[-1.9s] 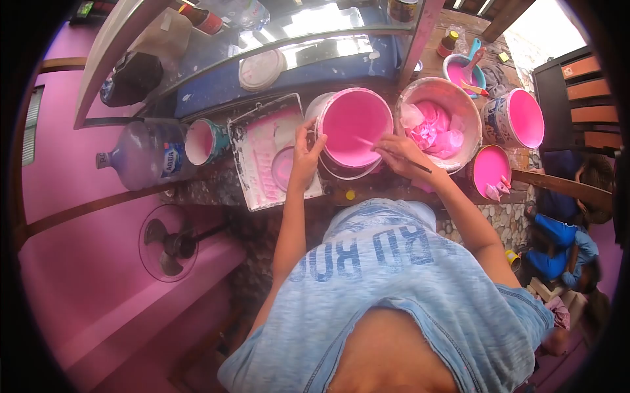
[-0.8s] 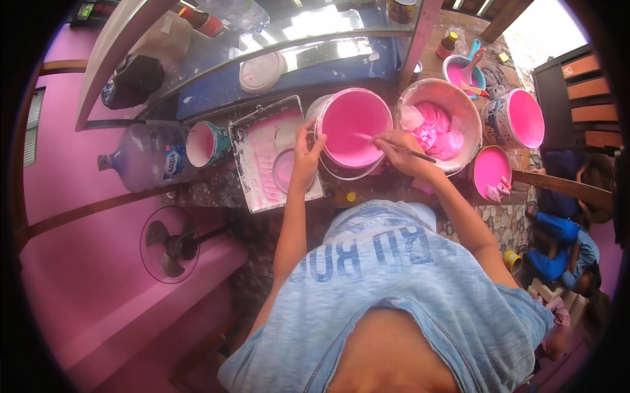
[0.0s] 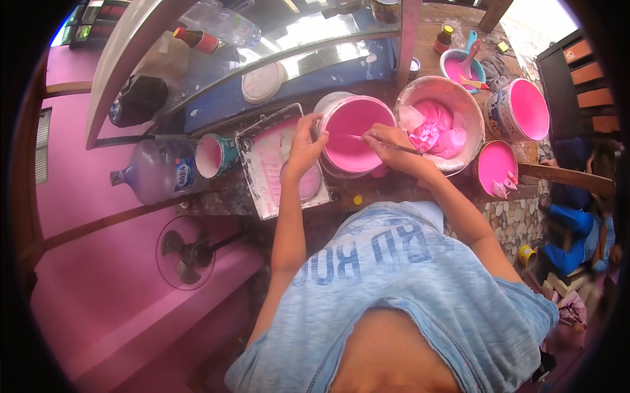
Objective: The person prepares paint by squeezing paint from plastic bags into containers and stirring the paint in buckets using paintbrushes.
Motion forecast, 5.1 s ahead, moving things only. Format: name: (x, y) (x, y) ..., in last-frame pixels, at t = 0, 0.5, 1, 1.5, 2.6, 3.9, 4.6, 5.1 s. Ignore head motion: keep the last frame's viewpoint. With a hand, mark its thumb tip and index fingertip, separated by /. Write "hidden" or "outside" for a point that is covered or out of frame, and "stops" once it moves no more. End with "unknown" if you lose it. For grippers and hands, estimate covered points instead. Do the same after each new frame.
white bucket of pink paint: (356, 134) (354, 126) (335, 129) (332, 122) (331, 118) (338, 121) (343, 120) (350, 124)
thin dark-handled paintbrush: (386, 143) (400, 170) (376, 115) (361, 110) (359, 99) (375, 114) (374, 126) (390, 132)
left hand: (326, 132)/(320, 115) (322, 124)/(318, 112) (305, 131)/(300, 119) (305, 131)/(303, 127) (319, 140)/(317, 138) (322, 145)/(315, 140) (327, 145)/(320, 140) (332, 149)/(319, 139)
right hand: (368, 139)/(366, 137) (381, 155)/(381, 155) (359, 115)/(361, 116) (349, 114)/(359, 116) (344, 107)/(351, 108) (357, 120)/(359, 119) (356, 127)/(361, 128) (371, 128)/(371, 126)

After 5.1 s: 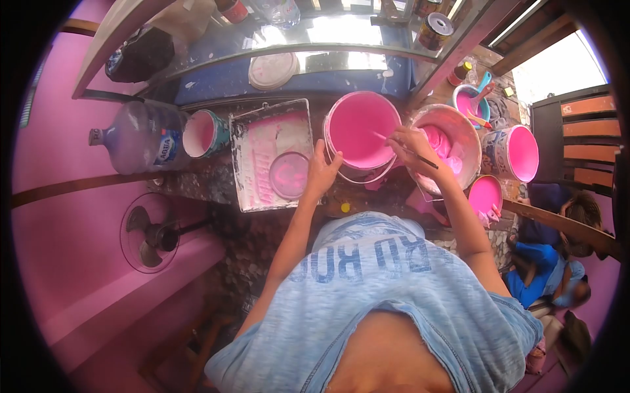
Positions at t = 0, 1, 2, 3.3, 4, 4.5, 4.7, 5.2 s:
white bucket of pink paint: (362, 132) (359, 132) (357, 128) (343, 130) stops
thin dark-handled paintbrush: (407, 149) (408, 142) (388, 140) (381, 133) (381, 122) (412, 137) (398, 138) (358, 137)
left hand: (340, 153)/(326, 140) (339, 153)/(328, 143) (338, 151)/(331, 144) (302, 170)/(296, 165) (316, 176)/(305, 167) (314, 169)/(304, 160) (338, 161)/(328, 149) (367, 147)/(363, 144)
right hand: (390, 142)/(388, 139) (391, 134)/(389, 132) (376, 140)/(377, 140) (367, 130)/(372, 130) (367, 125)/(370, 125) (392, 127)/(398, 135) (382, 133)/(394, 144) (403, 162)/(411, 138)

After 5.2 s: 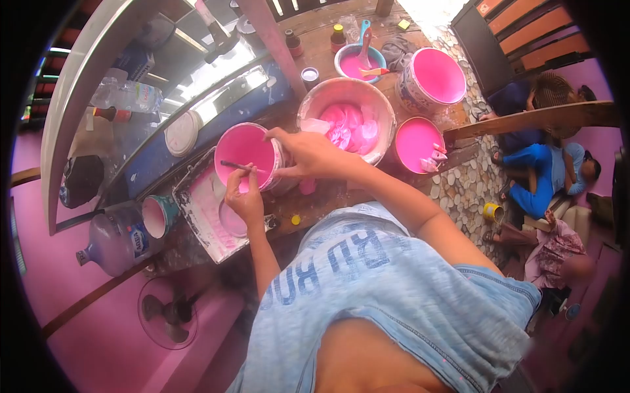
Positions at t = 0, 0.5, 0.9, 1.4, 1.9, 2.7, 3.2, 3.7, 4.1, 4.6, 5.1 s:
thin dark-handled paintbrush: (241, 167) (229, 185) (229, 179) (226, 176) (226, 180) (224, 179) (226, 175) (221, 177) (216, 183) stops
patterned tin can of pink paint: (418, 145) (418, 145) (418, 145) (418, 145) (417, 145) (417, 147) (431, 145) (422, 139) (377, 134) (436, 151) (431, 150)
left hand: (254, 170)/(250, 169) (239, 177)/(237, 176) (241, 172)/(239, 172) (239, 170)/(237, 169) (239, 173)/(238, 172) (236, 173)/(235, 172) (240, 169)/(239, 170) (233, 172)/(233, 172) (227, 178)/(226, 178) stops
right hand: (280, 168)/(279, 142) (461, 133)/(462, 138) (427, 158)/(434, 164) (428, 170)/(433, 167) (421, 167)/(416, 160) (425, 169)/(424, 162) (446, 170)/(447, 162) (470, 165)/(465, 148) (449, 149)/(441, 144) (476, 176)/(473, 165) (443, 171)/(443, 165)

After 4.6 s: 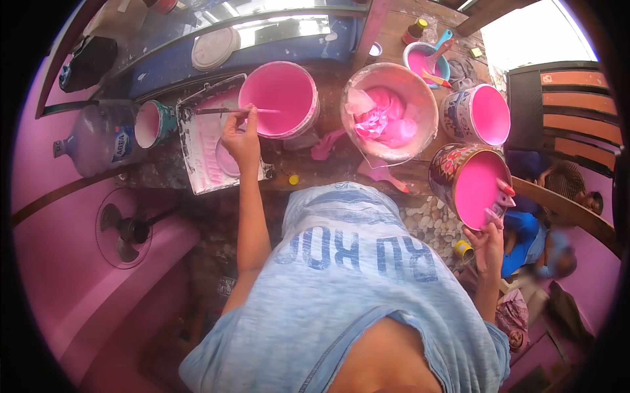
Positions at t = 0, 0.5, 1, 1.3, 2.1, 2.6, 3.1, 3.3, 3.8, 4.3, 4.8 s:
thin dark-handled paintbrush: (235, 111) (236, 114) (242, 116) (248, 115) (241, 112) (254, 123) (253, 125) (249, 127) (245, 127) stops
patterned tin can of pink paint: (471, 184) (457, 176) (452, 170) (445, 169) stops
wide wooden paintbrush with red tip: (436, 80) (436, 80) (436, 80) (436, 80) (434, 73) (435, 67) (433, 69) (345, 79) (265, 108) (278, 98) (289, 106)
left hand: (253, 110)/(252, 111) (252, 113)/(252, 113) (261, 114)/(259, 114) (265, 111)/(263, 109) (255, 114)/(251, 114) (269, 126)/(264, 125) (265, 128)/(260, 128) (262, 131)/(257, 131) (259, 133)/(254, 134) (260, 133)/(254, 135) (254, 131)/(250, 133)
right hand: (487, 220)/(488, 209) (455, 199)/(457, 193) (450, 191)/(451, 184) (453, 203)/(452, 197) (438, 71)/(444, 73) (459, 81)/(454, 80) (470, 100)/(460, 91) (395, 94)/(390, 82) (288, 107)/(281, 97) (304, 93)/(302, 85) (311, 109)/(310, 98)

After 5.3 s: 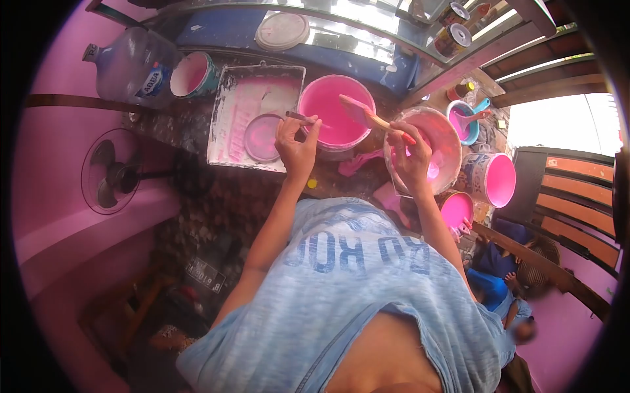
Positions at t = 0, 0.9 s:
thin dark-handled paintbrush: (306, 120) (287, 116)
left hand: (318, 123)/(313, 122) (301, 116)/(297, 116)
right hand: (391, 133)/(392, 124) (378, 114)/(383, 112)

